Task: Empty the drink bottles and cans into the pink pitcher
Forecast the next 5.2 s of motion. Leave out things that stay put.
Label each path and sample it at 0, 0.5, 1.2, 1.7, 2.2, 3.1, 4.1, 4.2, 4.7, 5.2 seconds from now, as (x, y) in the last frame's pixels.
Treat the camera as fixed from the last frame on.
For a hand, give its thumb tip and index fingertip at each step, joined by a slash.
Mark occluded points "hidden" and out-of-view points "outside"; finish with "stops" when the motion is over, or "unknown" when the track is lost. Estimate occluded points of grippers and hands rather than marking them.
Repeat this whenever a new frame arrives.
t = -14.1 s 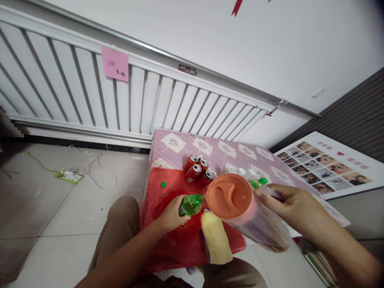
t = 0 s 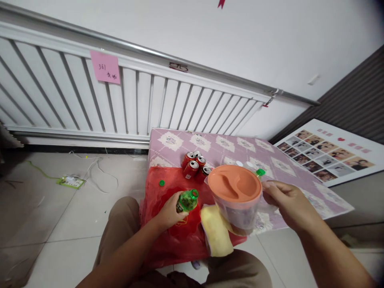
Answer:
pink pitcher with orange lid: (235, 198) (235, 184) (217, 185) stops
green bottle cap: (161, 183) (161, 183) (161, 183) (161, 183) (161, 183) (168, 198) (209, 199) (205, 194) (196, 194) (194, 195)
left hand: (187, 213)/(186, 193) (188, 213)/(187, 194) (189, 214)/(187, 194) (186, 214)/(185, 195) (160, 185)/(161, 176) (171, 201)/(170, 195) (188, 215)/(182, 189) (191, 213)/(185, 187) (192, 209)/(189, 189) (191, 210)/(190, 191)
right hand: (259, 181)/(266, 195) (262, 186)/(260, 196) (235, 191)/(231, 198) (243, 213)/(240, 210) (232, 234)/(227, 232) (200, 241)/(198, 235) (209, 202)/(208, 193) (204, 198)/(202, 191) (199, 197)/(189, 188) (198, 201)/(193, 198)

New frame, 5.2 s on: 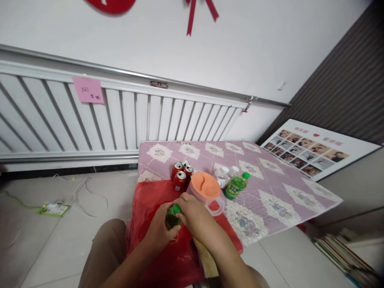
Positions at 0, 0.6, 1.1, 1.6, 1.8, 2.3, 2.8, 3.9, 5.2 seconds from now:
yellow cloth: (206, 260) (206, 260) (206, 260) (206, 260) (206, 260) (206, 260) (206, 260) (206, 260) (219, 240)
right hand: (180, 214)/(175, 212) (177, 214)/(176, 207) (177, 214)/(177, 205) (179, 216)/(178, 207) (178, 215)/(178, 209) (180, 213)/(175, 203) (176, 212)/(179, 209) (176, 211)/(177, 208) (223, 250)/(222, 233)

